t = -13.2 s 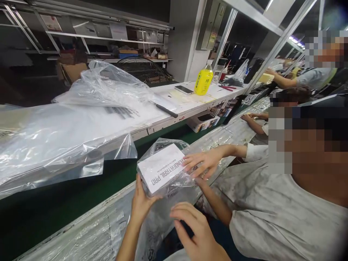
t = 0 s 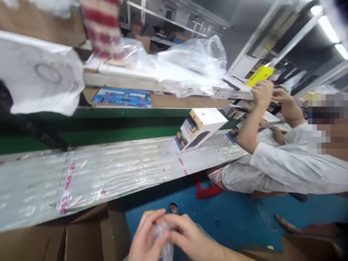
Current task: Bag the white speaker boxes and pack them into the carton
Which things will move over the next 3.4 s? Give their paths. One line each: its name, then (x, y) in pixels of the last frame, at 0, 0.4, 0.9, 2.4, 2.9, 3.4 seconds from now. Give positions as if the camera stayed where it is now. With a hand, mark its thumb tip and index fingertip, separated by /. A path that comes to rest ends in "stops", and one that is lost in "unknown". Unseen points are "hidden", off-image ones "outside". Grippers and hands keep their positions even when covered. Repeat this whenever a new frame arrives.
clear plastic bag: (162, 241) (217, 179) (227, 135) (216, 118) (218, 127) (216, 131)
left hand: (167, 228)/(166, 216) (221, 149)/(220, 154) (223, 134)/(209, 125) (220, 105)/(214, 108) (223, 117)/(219, 113) (202, 134)/(204, 134)
right hand: (164, 236)/(158, 228) (225, 149)/(216, 156) (233, 118)/(224, 122) unknown

